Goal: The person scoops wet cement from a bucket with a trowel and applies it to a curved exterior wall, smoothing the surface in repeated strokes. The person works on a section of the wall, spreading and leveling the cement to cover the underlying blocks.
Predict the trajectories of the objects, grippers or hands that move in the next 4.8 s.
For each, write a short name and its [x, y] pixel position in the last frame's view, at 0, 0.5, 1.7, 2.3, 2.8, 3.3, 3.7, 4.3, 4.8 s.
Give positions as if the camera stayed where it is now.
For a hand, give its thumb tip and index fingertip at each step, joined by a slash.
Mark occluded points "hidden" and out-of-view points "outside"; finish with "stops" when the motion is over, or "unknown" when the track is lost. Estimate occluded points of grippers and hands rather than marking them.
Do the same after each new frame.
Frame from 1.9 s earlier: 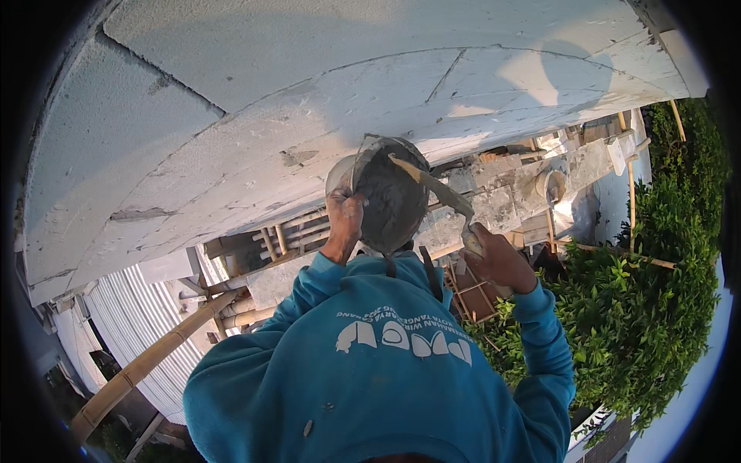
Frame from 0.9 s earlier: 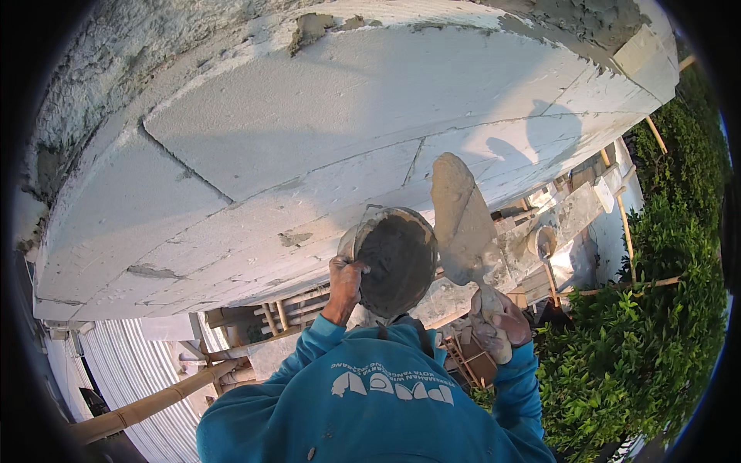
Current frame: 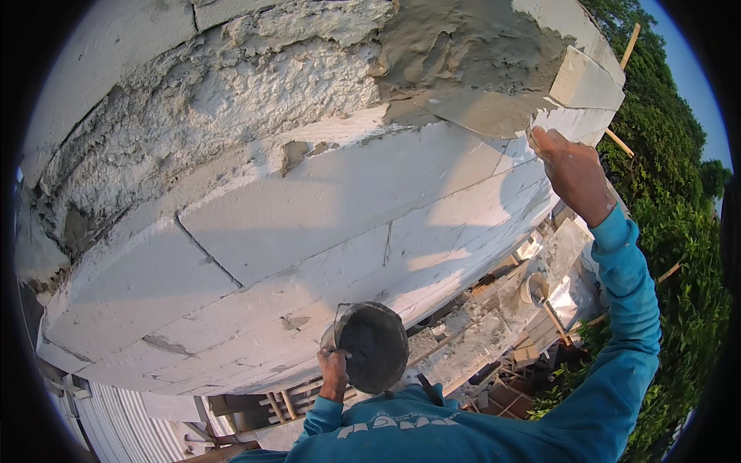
dark cement bucket: [368, 346] [361, 349] [374, 343] [378, 349] [398, 335] [418, 317] [433, 306] [422, 312] [417, 323]
wooden-handled trowel: [507, 118] [539, 142] [457, 137] [466, 259] [412, 350] [431, 339] [464, 314] [585, 120] [582, 113]
left hand: [346, 352]/[341, 349] [338, 359]/[337, 353] [351, 347]/[348, 342] [354, 348]/[353, 343] [377, 335]/[380, 331] [391, 321]/[396, 312] [402, 310]/[406, 299] [398, 316]/[396, 304] [395, 328]/[392, 320]
right hand: [551, 161]/[538, 138] [566, 205]/[562, 164] [504, 207]/[496, 159] [488, 320]/[495, 292] [421, 381]/[425, 361] [456, 364]/[446, 364] [488, 348]/[475, 350] [578, 153]/[583, 147] [593, 143]/[594, 133]

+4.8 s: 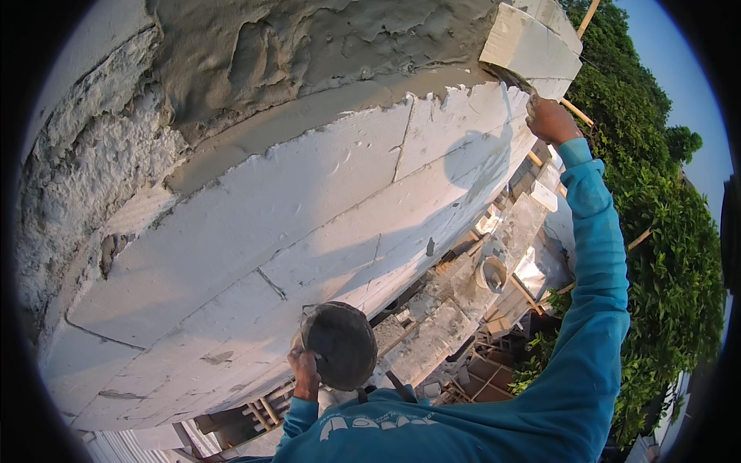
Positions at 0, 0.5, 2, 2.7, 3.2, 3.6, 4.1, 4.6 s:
dark cement bucket: [338, 345] [342, 347] [372, 317] [385, 307] [363, 333] [357, 331] [355, 337] [354, 339]
wooden-handled trowel: [516, 81] [503, 87] [383, 355] [473, 218] [514, 75] [535, 54] [514, 56] [513, 34]
left hand: [315, 354]/[312, 345] [320, 353]/[317, 352] [351, 328]/[353, 301] [357, 315]/[351, 307] [343, 340]/[339, 332] [336, 343]/[332, 329] [337, 348]/[329, 344] [335, 349]/[330, 346]
right hand: [533, 118]/[534, 105] [529, 133]/[532, 115] [414, 366]/[420, 358] [464, 272]/[473, 260] [520, 100]/[520, 109] [550, 73]/[541, 84] [515, 76]/[509, 85] [518, 54]/[506, 59]

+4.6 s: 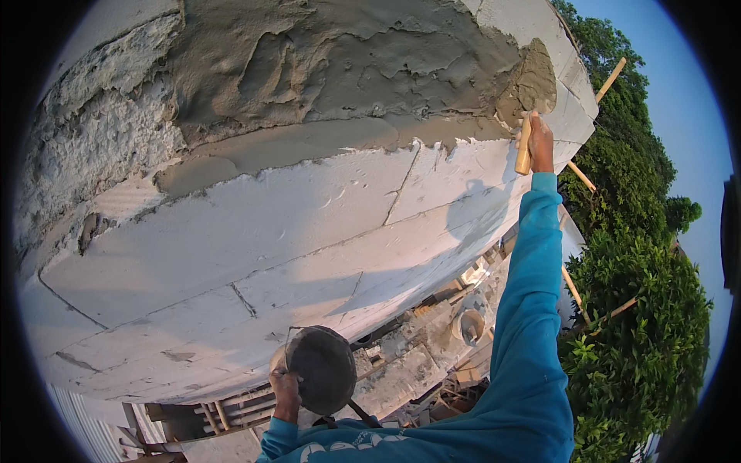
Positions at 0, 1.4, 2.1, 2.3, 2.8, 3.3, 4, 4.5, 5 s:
dark cement bucket: [318, 369] [319, 373] [321, 362] [314, 366] [303, 376] [333, 370] [358, 361] [336, 370] [357, 367]
wooden-handled trowel: [534, 93] [543, 94] [438, 331] [395, 385] [384, 415] [374, 360] [406, 338] stops
light bucket with a tool inside: [469, 326] [469, 326] [469, 326] [469, 326] [469, 326] [469, 326] [467, 322] [465, 321] [434, 343]
left hand: [297, 375]/[293, 371] [297, 376]/[295, 367] [298, 368]/[297, 353] [289, 372]/[286, 362] [284, 379]/[281, 366] [315, 371]/[306, 364] [341, 372]/[346, 364] [327, 374]/[322, 367] [340, 370]/[337, 364]
right hand: [534, 113]/[522, 117] [541, 125]/[551, 124] [426, 357]/[434, 359] [381, 414]/[387, 415] [366, 447]/[380, 442] [356, 396]/[359, 387] [450, 330]/[461, 329] [468, 329]/[473, 330] [442, 357]/[437, 359]

